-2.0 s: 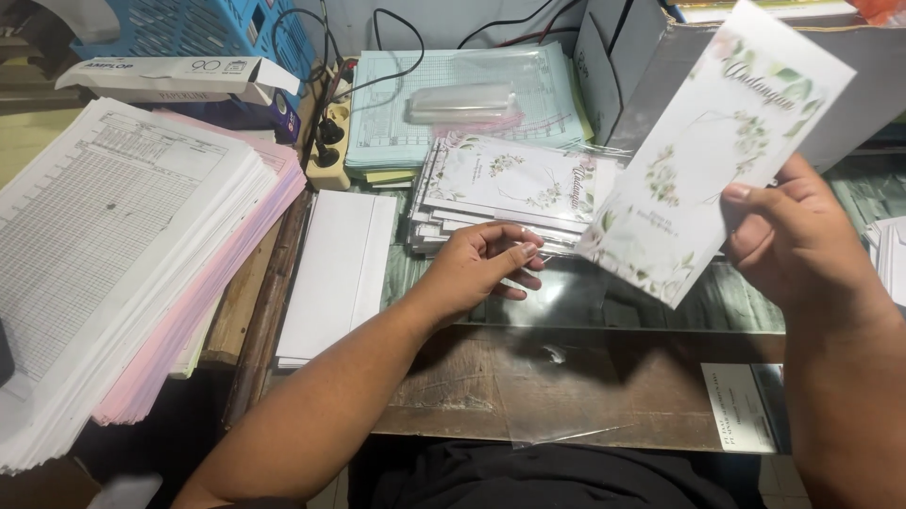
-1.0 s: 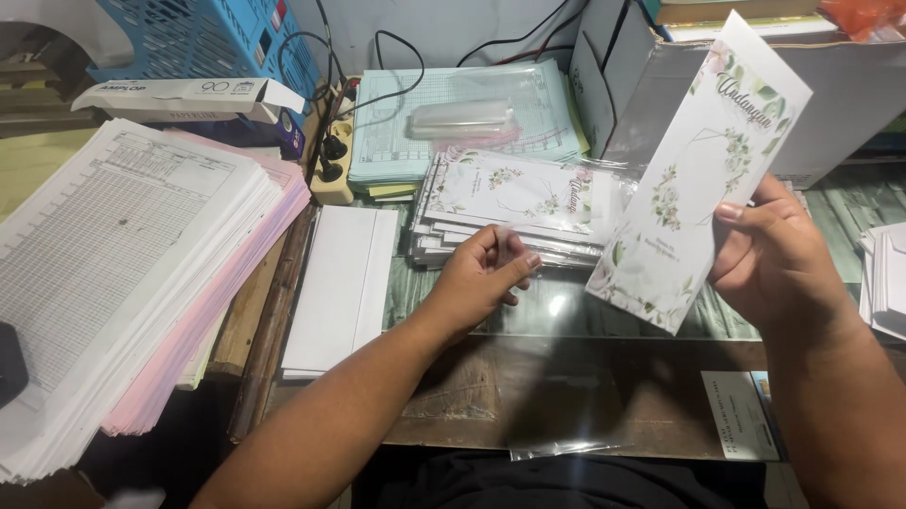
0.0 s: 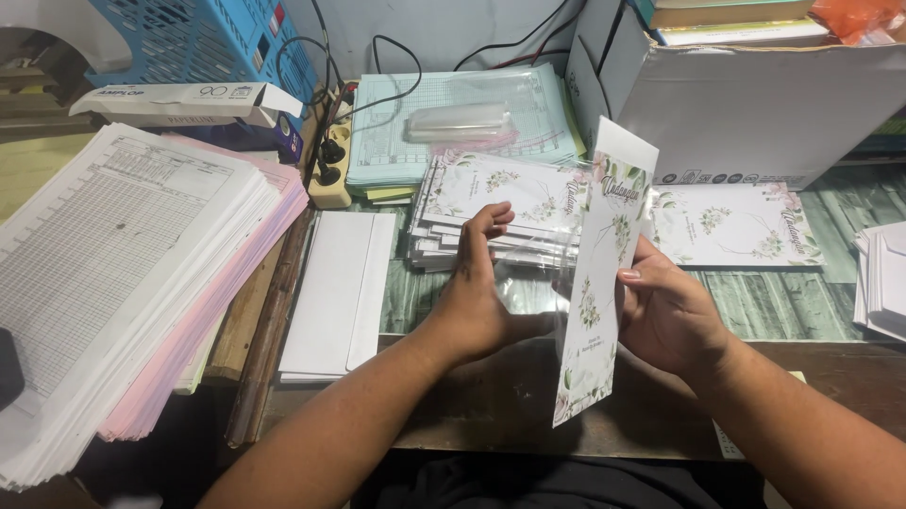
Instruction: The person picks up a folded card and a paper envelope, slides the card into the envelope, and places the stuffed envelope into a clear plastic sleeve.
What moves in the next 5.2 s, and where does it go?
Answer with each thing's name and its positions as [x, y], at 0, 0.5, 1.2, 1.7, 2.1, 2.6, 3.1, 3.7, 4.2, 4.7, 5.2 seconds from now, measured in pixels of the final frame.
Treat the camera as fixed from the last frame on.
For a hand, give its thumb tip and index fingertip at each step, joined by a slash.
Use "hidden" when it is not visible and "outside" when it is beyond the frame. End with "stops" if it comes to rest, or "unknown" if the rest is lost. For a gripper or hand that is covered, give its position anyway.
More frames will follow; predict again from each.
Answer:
floral invitation card with white envelope: [604, 269] [648, 259] [645, 252] [718, 190] [632, 222] [672, 186] [696, 165] [634, 218] [616, 230] [623, 222] [616, 232]
clear plastic sleeve: [535, 314] [540, 319] [529, 313] [520, 301] [517, 312] [506, 341] [494, 364] [490, 380] [491, 384] [499, 369] [493, 364]
left hand: [564, 319]/[508, 219] [552, 307]/[510, 220] [517, 259]/[519, 254] [500, 239]/[504, 226] [483, 246]/[495, 215] [519, 259]/[522, 255] [523, 266]/[526, 274] [535, 289]/[528, 289] [543, 296]/[537, 293] [543, 310]/[546, 262] [544, 310]/[544, 259]
right hand: [626, 272]/[599, 235] [656, 270]/[631, 228] [649, 276]/[648, 232] [709, 225]/[711, 186] [657, 238]/[632, 202] [695, 212]/[684, 178] [710, 196]/[720, 151] [667, 221]/[668, 191] [642, 231]/[646, 200] [649, 228]/[651, 188] [633, 252]/[629, 214]

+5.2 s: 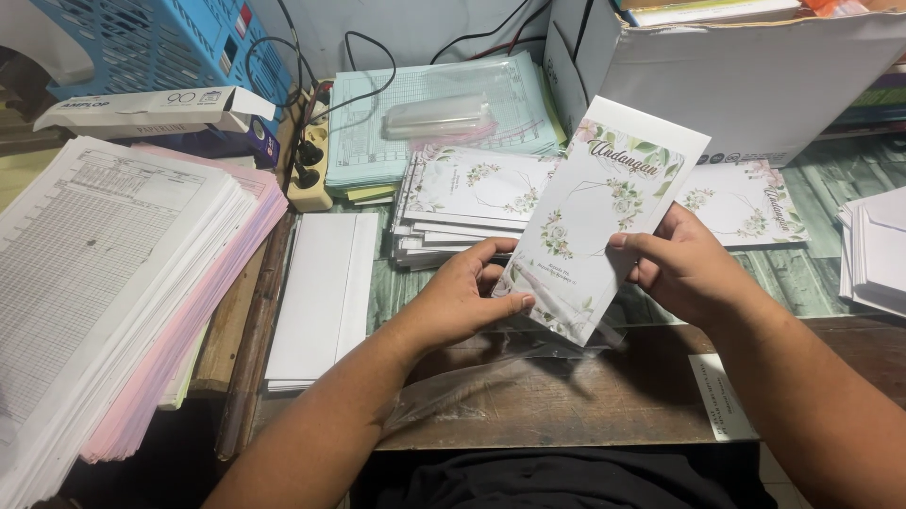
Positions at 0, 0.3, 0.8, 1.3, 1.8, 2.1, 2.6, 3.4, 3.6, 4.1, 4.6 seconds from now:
floral invitation card with white envelope: [599, 219] [606, 209] [619, 206] [633, 191] [624, 186] [624, 187] [623, 185] [632, 184] [626, 190] [612, 208] [602, 211]
clear plastic sleeve: [481, 361] [478, 356] [480, 357] [481, 365] [481, 362] [481, 363] [479, 365] [486, 360] [490, 360] [496, 353] [498, 337]
left hand: [530, 303]/[528, 250] [525, 294]/[524, 238] [527, 293]/[522, 220] [529, 286]/[519, 227] [508, 277]/[491, 191] [507, 282]/[483, 194] [508, 271]/[500, 212] [515, 274]/[515, 241] [515, 275]/[519, 240] [508, 276]/[511, 201] [512, 273]/[514, 262]
right hand: [617, 239]/[612, 201] [619, 239]/[610, 204] [637, 231]/[643, 220] [644, 221]/[635, 188] [630, 226]/[622, 219] [630, 225]/[629, 234] [627, 230]/[612, 218] [641, 225]/[634, 221] [635, 228]/[632, 220] [620, 244]/[612, 216] [624, 236]/[609, 221]

